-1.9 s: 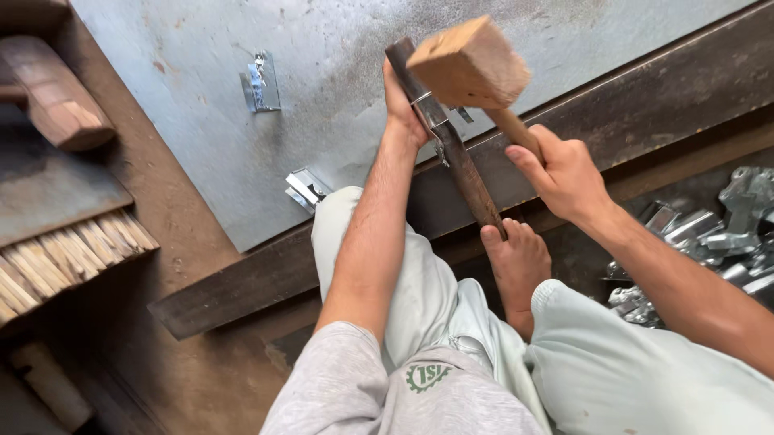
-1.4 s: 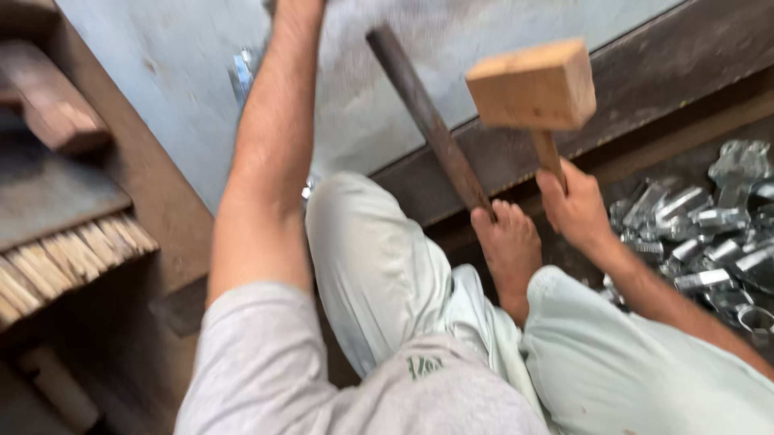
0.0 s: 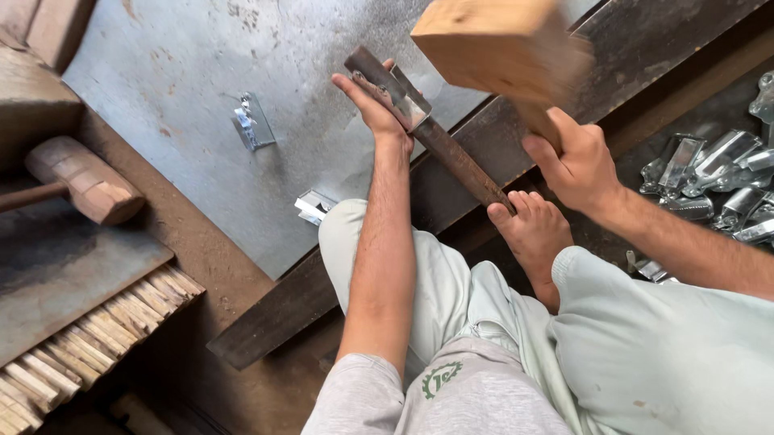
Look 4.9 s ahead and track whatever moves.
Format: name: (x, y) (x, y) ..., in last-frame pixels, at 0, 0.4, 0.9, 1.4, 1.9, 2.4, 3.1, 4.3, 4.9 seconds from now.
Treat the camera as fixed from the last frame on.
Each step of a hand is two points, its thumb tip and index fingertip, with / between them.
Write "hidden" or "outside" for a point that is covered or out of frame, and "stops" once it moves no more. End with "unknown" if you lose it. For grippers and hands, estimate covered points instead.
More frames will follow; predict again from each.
wooden mallet with light block head: (502, 54) (516, 141) (496, 29) (741, 127) (536, 130) (655, 152) (703, 123) (697, 10) (426, 25)
shiny bent sheet-metal piece: (397, 97) (396, 96) (392, 83) (396, 88) outside outside hidden hidden hidden
shiny bent sheet-metal piece: (253, 123) (253, 123) (253, 123) (253, 123) (253, 123) (253, 123) (242, 114) (424, 109) (413, 118)
left hand: (333, 82)/(384, 62) (354, 72)/(409, 64) (350, 82)/(374, 72) (394, 86)/(410, 85) outside (431, 15)/(431, 4) (252, 127)/(246, 133) (348, 80)/(383, 95) (351, 85)/(387, 72)
right hand: (528, 140)/(540, 148) (518, 158)/(535, 148) (529, 120)/(541, 137) (614, 176)/(584, 173) (562, 193)/(570, 184) (604, 210)/(609, 210) (496, 206)/(520, 197) (619, 93)/(592, 119) (485, 109)/(499, 120)

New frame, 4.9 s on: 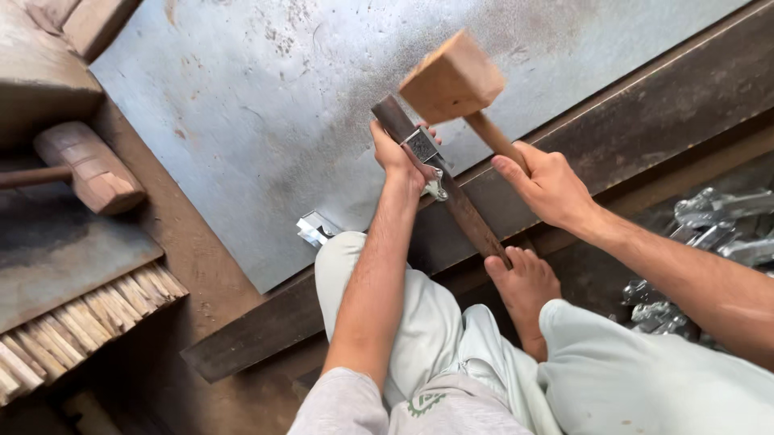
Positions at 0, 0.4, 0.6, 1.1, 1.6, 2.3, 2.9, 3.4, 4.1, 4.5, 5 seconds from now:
wooden mallet with light block head: (455, 85) (462, 118) (441, 110) (525, 166) (570, 138) (503, 125) (464, 138) (524, 135) (481, 121) (525, 133) (501, 167)
shiny bent sheet-metal piece: (426, 160) (428, 171) (424, 144) (297, 71) (406, 118) (414, 130) (414, 133) (410, 130) (403, 131) (402, 135) (376, 108)
left hand: (372, 121)/(408, 114) (375, 108)/(416, 92) (374, 107)/(418, 91) (381, 23)/(370, 5) (407, 103)/(384, 101) (388, 104)/(406, 122) (382, 118)/(415, 108) (379, 132)/(408, 111) (404, 126)/(421, 115) (403, 130)/(419, 121) (388, 111)/(395, 107)
right hand: (499, 168)/(509, 179) (492, 183)/(501, 179) (496, 186)/(511, 182) (559, 233)/(568, 233) (569, 231)/(572, 242) (526, 214)/(534, 212) (514, 215)/(538, 216) (533, 215)/(538, 232) (524, 203)/(532, 221) (521, 208)/(527, 214) (537, 240)/(539, 247)

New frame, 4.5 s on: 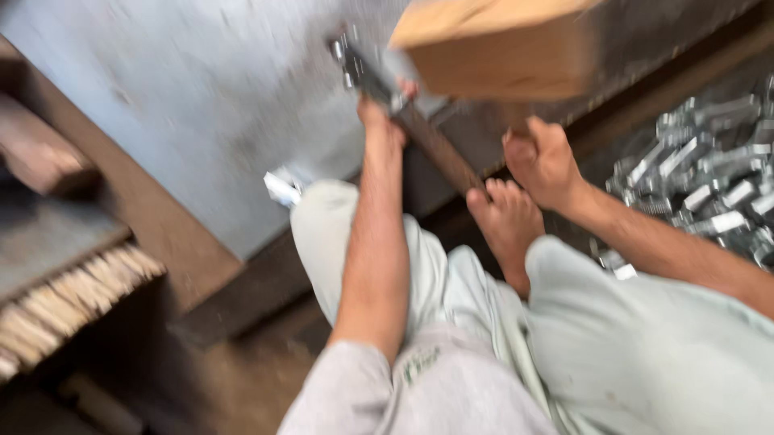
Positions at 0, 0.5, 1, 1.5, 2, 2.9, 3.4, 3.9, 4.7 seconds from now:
wooden mallet with light block head: (496, 51) (474, 98) (540, 169) (653, 189) (632, 130) outside outside (415, 41) (740, 87)
shiny bent sheet-metal piece: (366, 75) (334, 46) (626, 16) hidden hidden hidden hidden hidden hidden
shiny bent sheet-metal piece: (285, 187) (285, 187) (285, 187) (285, 187) (263, 134) (417, 81) (416, 104) (397, 84) (307, 2)
left hand: (366, 68)/(383, 57) (347, 47)/(355, 42) outside (269, 121)/(252, 125) (263, 139)/(259, 147) (320, 37)/(359, 71) (327, 56)/(366, 58) (332, 37)/(379, 33) (412, 81)/(398, 39)
right hand: (496, 136)/(503, 144) (516, 173)/(518, 182) (557, 229)/(564, 224) (473, 197)/(487, 200) (469, 194)/(491, 202) (593, 78)/(587, 107) (540, 82)/(530, 106) (477, 109)/(493, 106) (475, 211)/(490, 190)

